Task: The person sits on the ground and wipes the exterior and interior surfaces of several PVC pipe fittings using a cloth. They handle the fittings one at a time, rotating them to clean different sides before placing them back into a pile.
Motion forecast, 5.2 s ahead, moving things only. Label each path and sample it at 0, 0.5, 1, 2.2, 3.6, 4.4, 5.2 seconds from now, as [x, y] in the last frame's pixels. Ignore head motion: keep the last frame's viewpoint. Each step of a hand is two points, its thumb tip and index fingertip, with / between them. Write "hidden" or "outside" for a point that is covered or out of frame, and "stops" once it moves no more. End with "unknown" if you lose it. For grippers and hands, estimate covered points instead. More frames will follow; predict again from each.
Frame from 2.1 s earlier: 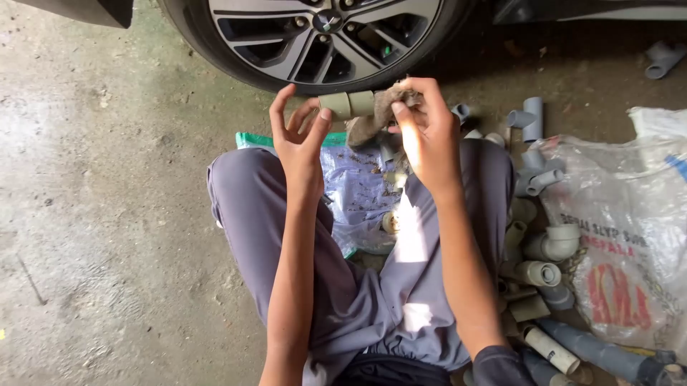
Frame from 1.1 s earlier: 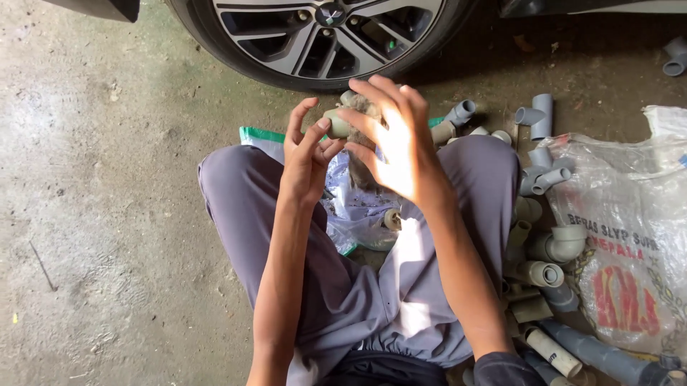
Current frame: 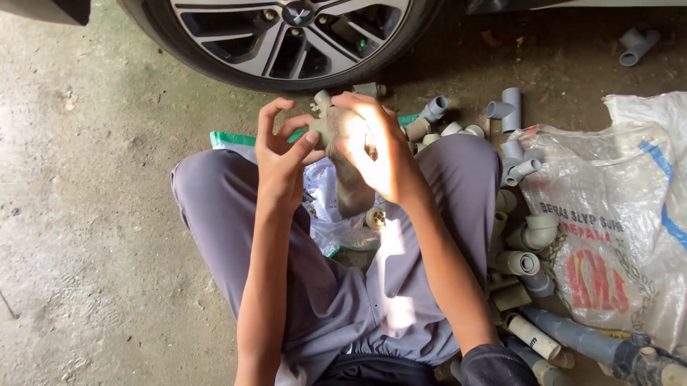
beige PVC pipe coupling: [322, 133] [348, 139] [348, 130] [352, 134] [334, 129] [353, 111] [356, 105]
brown-gray cleaning cloth: [349, 148] [365, 145] [369, 132] [367, 132] [338, 150] [327, 134] [327, 137]
left hand: [314, 132]/[289, 106] [349, 159]/[326, 134] [337, 147]/[339, 121] [349, 149]/[341, 122] [328, 148]/[332, 133] [339, 151]/[322, 118] [327, 144]/[326, 117]
right hand: [339, 144]/[338, 103] [373, 101]/[351, 113] [378, 106]/[368, 106] [384, 101]/[368, 100] [348, 148]/[348, 86] [346, 122]/[357, 94] [372, 110]/[365, 85]

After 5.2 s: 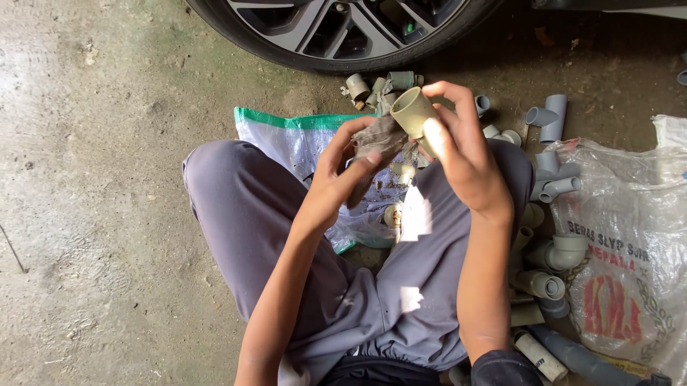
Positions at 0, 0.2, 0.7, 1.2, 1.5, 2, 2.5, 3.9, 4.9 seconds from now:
beige PVC pipe coupling: [415, 114] [416, 130] [395, 219] [409, 297] [423, 288] [464, 227] [421, 158] [368, 178] [368, 157]
brown-gray cleaning cloth: [375, 145] [369, 158] [348, 203] [388, 292] [378, 289] [410, 201] [365, 136] [330, 142] [321, 138]
left hand: [376, 154]/[376, 121] [361, 146]/[367, 138] [355, 186]/[363, 189] [396, 284]/[413, 290] [387, 315]/[412, 329] [373, 240]/[382, 237] [353, 162]/[372, 138] [328, 164]/[331, 165] [316, 161]/[337, 157]
right hand: [434, 123]/[428, 92] [436, 147]/[434, 109] [417, 230]/[410, 201] [411, 302]/[404, 283] [390, 290]/[422, 275] [443, 232]/[477, 208] [399, 172]/[434, 149] [356, 190]/[378, 174] [356, 176]/[376, 143]

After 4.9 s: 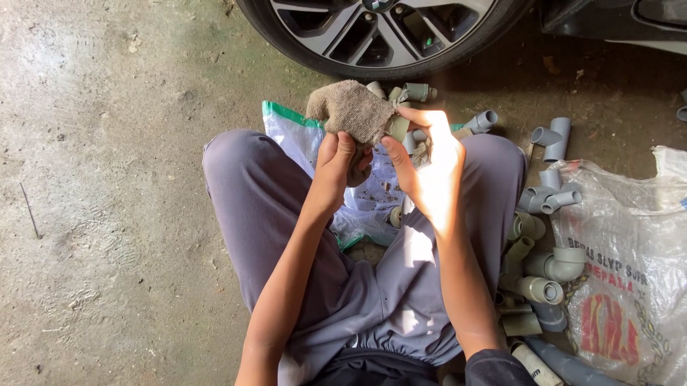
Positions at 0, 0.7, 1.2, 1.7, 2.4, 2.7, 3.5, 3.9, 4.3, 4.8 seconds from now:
beige PVC pipe coupling: [395, 128] [392, 127] [410, 131] [420, 140] [425, 177] [417, 164] [405, 162] [383, 180] [400, 176] [418, 157]
brown-gray cleaning cloth: [352, 113] [351, 116] [369, 121] [383, 134] [377, 170] [378, 150] [366, 137] [375, 151] [369, 140] [391, 141]
left hand: [346, 133]/[363, 134] [349, 136]/[366, 130] [365, 132]/[374, 98] [397, 126]/[380, 88] [403, 194]/[391, 122] [379, 158]/[381, 141] [364, 147]/[371, 138] [366, 133]/[386, 134] [362, 140]/[371, 143] [391, 143]/[391, 128]
right hand: [386, 136]/[407, 109] [378, 133]/[392, 124] [389, 144]/[417, 113] [415, 145]/[413, 136] [406, 190]/[427, 160] [423, 180]/[427, 176] [405, 189]/[425, 166] [424, 196]/[420, 195] [421, 188]/[433, 169] [419, 164]/[430, 158]

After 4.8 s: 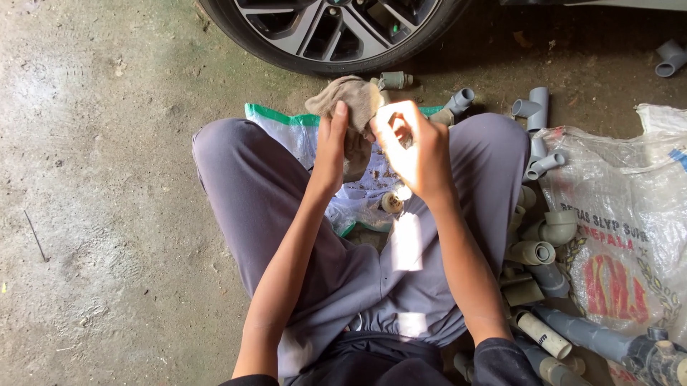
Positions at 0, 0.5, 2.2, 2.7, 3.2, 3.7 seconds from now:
beige PVC pipe coupling: [376, 116] [429, 105] outside outside stops
brown-gray cleaning cloth: [350, 105] [396, 102] [374, 139] [386, 140] [398, 142] [414, 145]
left hand: [346, 103]/[351, 96] [383, 124]/[381, 96] [353, 111]/[353, 106] unknown
right hand: [375, 120]/[385, 114] [441, 83]/[416, 99] outside outside outside outside

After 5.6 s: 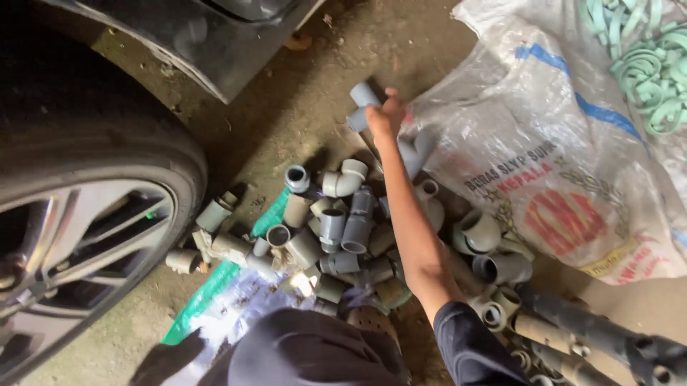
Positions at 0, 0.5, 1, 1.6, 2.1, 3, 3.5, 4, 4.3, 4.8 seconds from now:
gray PVC tee fitting: [367, 107] [379, 96] [377, 147] hidden outside outside outside outside outside outside
right hand: [374, 103]/[389, 91] [374, 114]/[399, 94] [392, 167]/[373, 158] unknown

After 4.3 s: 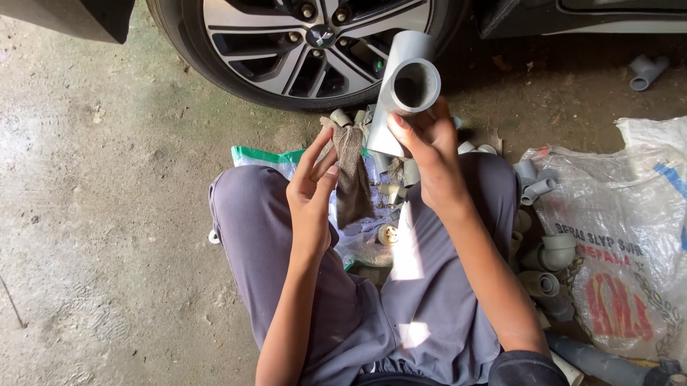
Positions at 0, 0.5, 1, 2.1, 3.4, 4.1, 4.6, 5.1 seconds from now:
brown-gray cleaning cloth: [350, 172] [326, 145] [350, 166] hidden [334, 129] stops
gray PVC tee fitting: [404, 91] [384, 167] [391, 147] [388, 150] [367, 151] [341, 141] [385, 151] [391, 129]
left hand: [335, 171]/[325, 133] [319, 168]/[309, 130] [340, 175]/[340, 141] [382, 178]/[348, 124] [336, 157]/[319, 138] [306, 158]/[304, 140] [364, 177]/[326, 136] [373, 149]/[352, 119]
right hand: [394, 114]/[409, 86] [369, 211]/[364, 173] [357, 181]/[381, 134] [421, 163]/[412, 119] unknown

